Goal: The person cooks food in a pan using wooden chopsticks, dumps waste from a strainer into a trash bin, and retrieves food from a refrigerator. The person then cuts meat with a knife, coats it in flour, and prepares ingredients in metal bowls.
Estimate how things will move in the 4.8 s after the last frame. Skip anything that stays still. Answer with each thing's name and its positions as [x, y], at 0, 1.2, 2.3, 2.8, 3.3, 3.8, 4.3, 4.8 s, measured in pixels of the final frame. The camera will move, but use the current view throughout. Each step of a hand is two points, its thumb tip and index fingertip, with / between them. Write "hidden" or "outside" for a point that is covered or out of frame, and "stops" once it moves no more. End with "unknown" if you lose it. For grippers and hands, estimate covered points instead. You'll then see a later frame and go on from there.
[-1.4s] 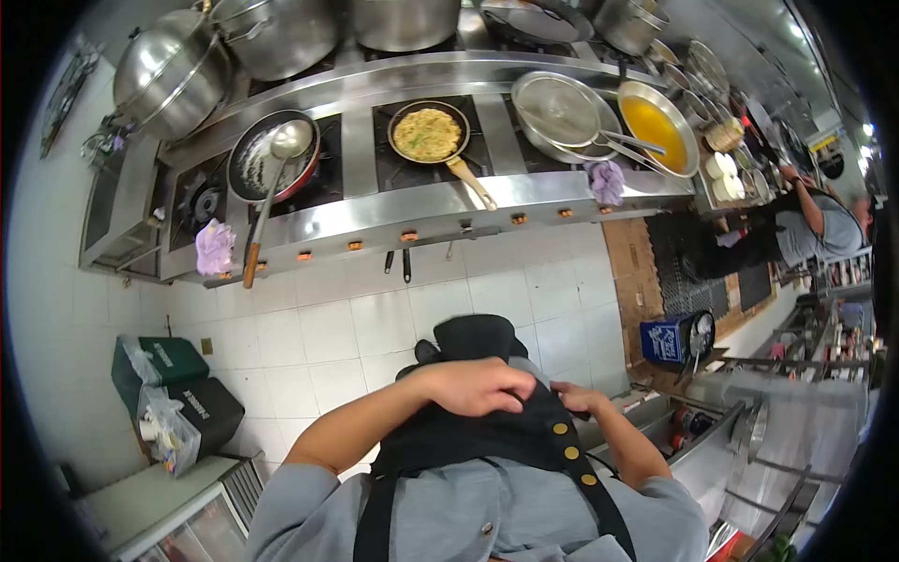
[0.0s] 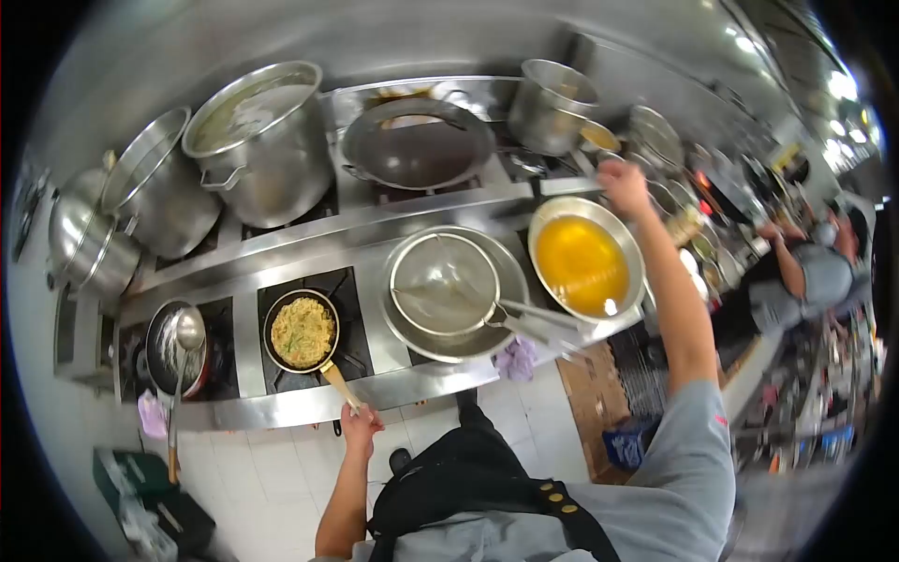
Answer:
long wooden chopstick with reddish tip: hidden [168, 211] [206, 314] [194, 314] [193, 265] [223, 251] [208, 285] [206, 281]
long wooden chopstick: hidden [164, 247] [365, 288] [354, 304] [305, 376] [297, 397] [358, 373] [351, 317]
left hand: [366, 399]/[357, 393] [200, 223]/[197, 212] [212, 299]/[211, 302] [201, 302]/[199, 305] [205, 261]/[203, 262] [229, 250]/[229, 258] [216, 280]/[213, 281] [214, 275]/[212, 276]
right hand: [605, 171]/[609, 163] [146, 221]/[147, 204] [345, 284]/[352, 288] [335, 299]/[340, 298] [292, 358]/[293, 361] [269, 362]/[271, 365] [331, 354]/[335, 352] [330, 312]/[334, 316]

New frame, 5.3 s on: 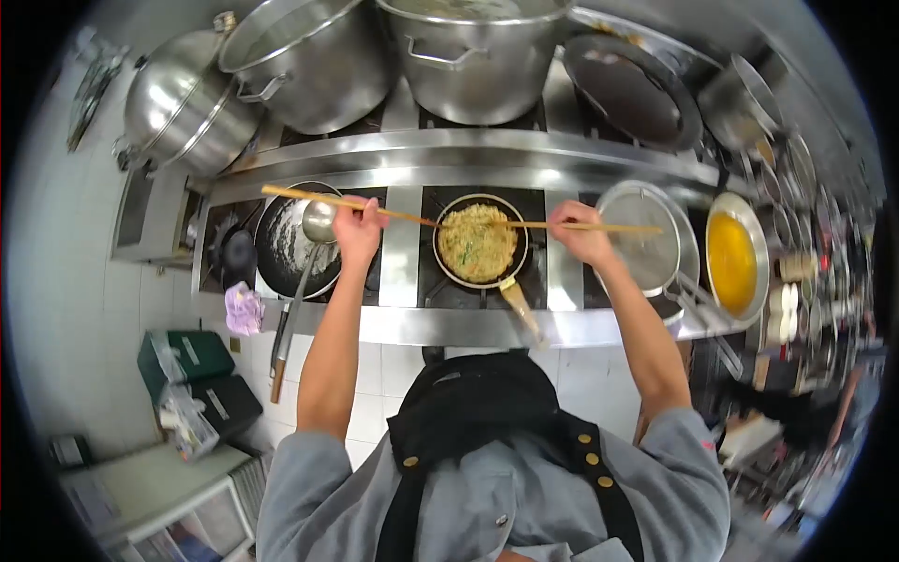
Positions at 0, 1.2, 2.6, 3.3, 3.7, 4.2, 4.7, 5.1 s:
long wooden chopstick with reddish tip: [351, 205] [374, 316] [353, 289] [357, 219] [353, 241] [386, 222] [432, 302] [436, 301]
long wooden chopstick: [583, 226] [613, 264] [582, 248] [584, 216] [575, 207] [596, 235] [599, 231] [602, 217]
left hand: [374, 197]/[368, 200] [390, 297]/[388, 302] [361, 270]/[360, 274] [376, 199]/[372, 207] [373, 228]/[370, 234] [407, 209]/[404, 216] [450, 286]/[449, 291] [452, 287]/[451, 295]
right hand: [548, 225]/[552, 226] [584, 267]/[589, 267] [540, 244]/[543, 245] [554, 215]/[560, 214] [544, 214]/[548, 211] [562, 229]/[566, 227] [573, 238]/[577, 235] [589, 231]/[592, 229]

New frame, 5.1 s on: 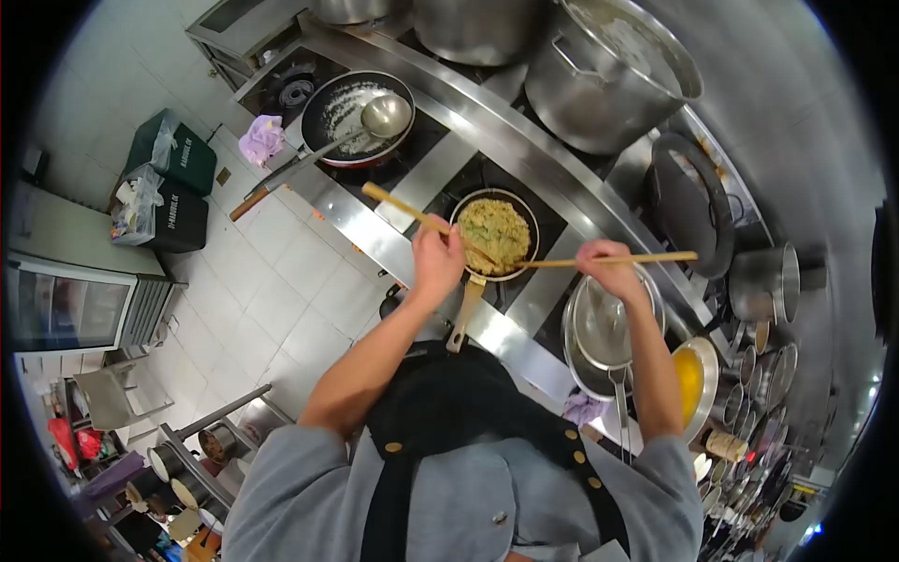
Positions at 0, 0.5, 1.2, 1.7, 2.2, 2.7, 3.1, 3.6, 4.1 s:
long wooden chopstick with reddish tip: [433, 225] [409, 196] [438, 150] [463, 138] [481, 143] [401, 187] [422, 167] [479, 117] [477, 127]
long wooden chopstick: [607, 260] [572, 315] [534, 334] [568, 308] [580, 319] [576, 317] [557, 323] [500, 322] [481, 331]
left hand: [454, 224]/[448, 230] [433, 202]/[426, 204] [453, 155]/[446, 154] [477, 149]/[471, 147] [497, 148]/[491, 148] [431, 195]/[424, 195] [440, 172]/[432, 172] [492, 129]/[486, 127] [489, 134]/[486, 133]
right hand: [589, 264]/[592, 264] [552, 302]/[555, 304] [518, 303]/[521, 306] [547, 289]/[549, 293] [567, 295]/[568, 299] [552, 298]/[555, 301] [538, 298]/[541, 300] [499, 279]/[500, 283] [482, 295]/[485, 300]

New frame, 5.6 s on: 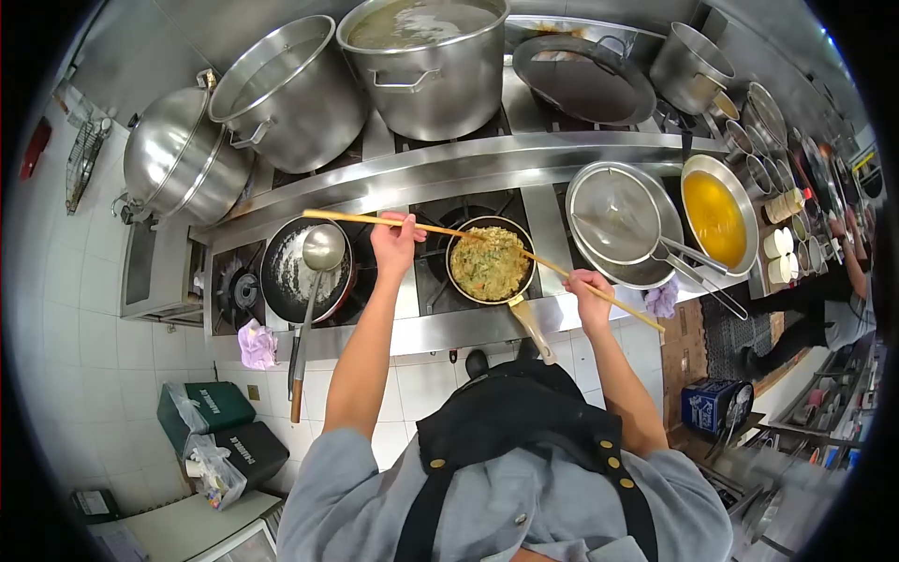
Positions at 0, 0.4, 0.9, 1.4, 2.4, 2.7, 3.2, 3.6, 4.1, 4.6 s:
long wooden chopstick with reddish tip: [393, 223] [397, 245] [401, 291] [393, 285] [728, 72] [740, 54] [732, 67] stops
long wooden chopstick: [590, 288] [600, 300] [580, 314] [597, 312] [721, 83] [739, 60] [733, 77] stops
wire mesh strainer: [615, 214] [615, 214] [615, 214] [615, 214] [615, 214] [615, 214] [615, 214] [617, 218] [606, 231] [616, 219]
steel ladle: [620, 229] [620, 229] [620, 229] [620, 229] [620, 229] [620, 229] [620, 229] [623, 230] [652, 188] [646, 183]
left hand: [418, 211]/[412, 214] [420, 234]/[415, 236] [418, 275]/[413, 278] [413, 275]/[408, 280] [682, 137]/[678, 108] [545, 329]/[525, 330] [551, 316]/[542, 315] [717, 282]/[717, 286] [641, 341]/[636, 344] [617, 256]/[615, 255]
right hand: [571, 273]/[572, 274] [575, 287]/[577, 287] [562, 294]/[564, 293] [573, 302]/[577, 301] [676, 67]/[675, 63] [720, 37]/[721, 41] [755, 175]/[751, 167] [704, 265]/[700, 267] [707, 286]/[706, 288] [721, 296]/[722, 280]

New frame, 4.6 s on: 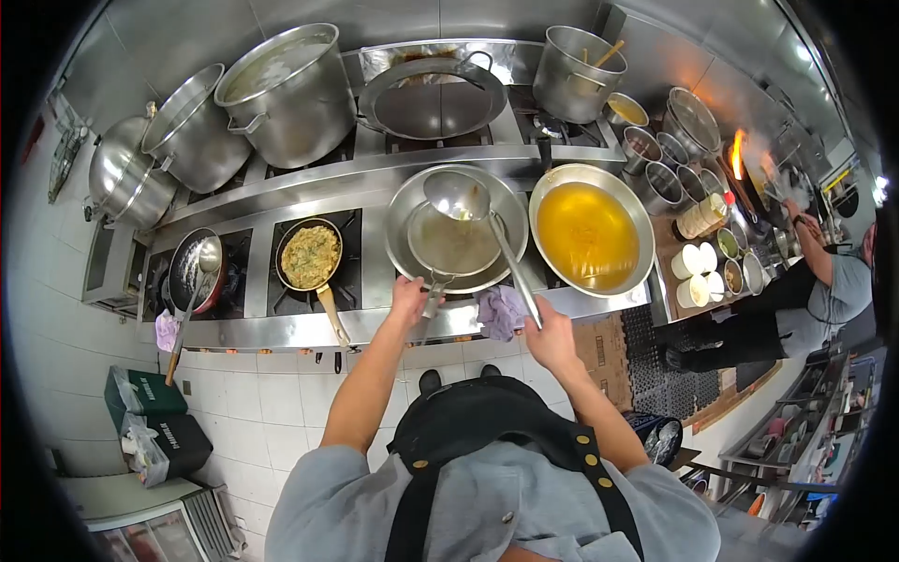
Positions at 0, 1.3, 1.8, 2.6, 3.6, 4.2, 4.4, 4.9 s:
wire mesh strainer: [455, 236] [455, 210] [433, 182] [154, 402] [90, 422] [85, 419] [91, 417] [84, 407]
steel ladle: [457, 194] [469, 206] [441, 193] [164, 400] [98, 420] [93, 415] [99, 411] [98, 407]
large steel mixing bowl: [455, 229] [460, 227] [421, 235] [149, 464] [82, 432] [72, 420] [68, 411] [63, 396]
left hand: [418, 270]/[422, 270] [436, 279]/[429, 284] [379, 290]/[379, 282] [164, 501]/[161, 495] [101, 454]/[99, 452] [84, 444]/[83, 442] [79, 436]/[78, 436] [68, 415]/[67, 415]
right hand: [529, 316]/[532, 297] [503, 326]/[511, 299] [591, 253]/[573, 222] [169, 375]/[147, 381] [89, 385]/[84, 386] [72, 364]/[68, 370] [74, 354]/[68, 363] [76, 345]/[71, 355]

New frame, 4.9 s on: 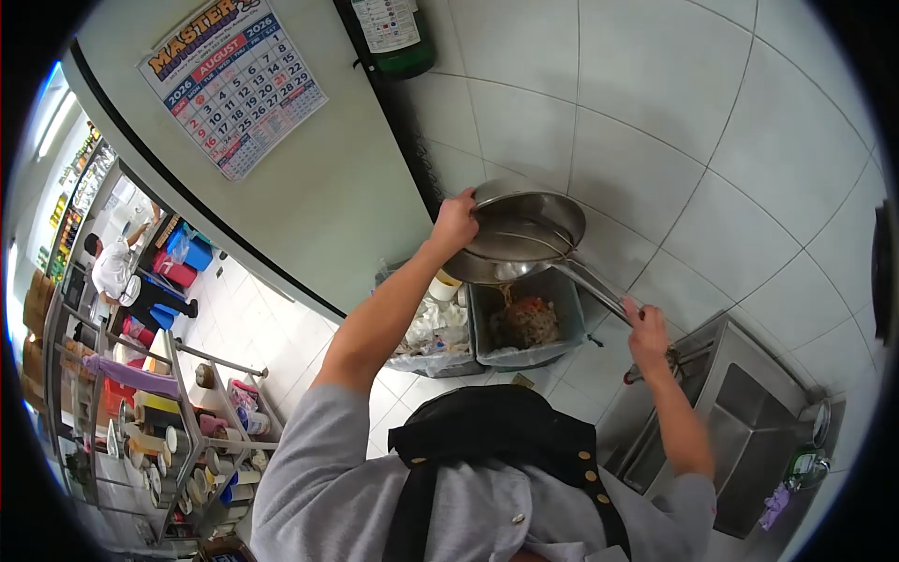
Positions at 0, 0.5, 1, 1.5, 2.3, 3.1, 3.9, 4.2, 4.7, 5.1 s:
wire mesh strainer: [514, 242] [512, 265] [527, 271] [521, 291] [519, 300] [517, 313] [509, 301] [504, 311] [523, 272] [532, 275]
steel ladle: [518, 266] [522, 278] [534, 285] [526, 305] [526, 308] [525, 318] [518, 306] [512, 315] [525, 278] [535, 280]
large steel mixing bowl: [513, 233] [528, 243] [539, 255] [536, 248] [531, 250] [512, 251] [507, 254] [503, 255] [465, 268] [450, 271]
left hand: [468, 211]/[472, 207] [492, 222]/[495, 216] [502, 228]/[504, 223] [500, 238]/[504, 232] [503, 244]/[507, 238] [478, 245]/[480, 240] [507, 250]/[511, 246] [493, 249]/[496, 242] [424, 258]/[413, 256] [407, 270]/[405, 273]
right hand: [638, 326]/[625, 295] [621, 347]/[611, 320] [621, 355]/[613, 325] [623, 359]/[610, 330] [614, 370]/[602, 341] [619, 372]/[604, 345] [606, 360]/[593, 332] [599, 367]/[586, 339] [599, 372]/[594, 340] [600, 394]/[599, 359]

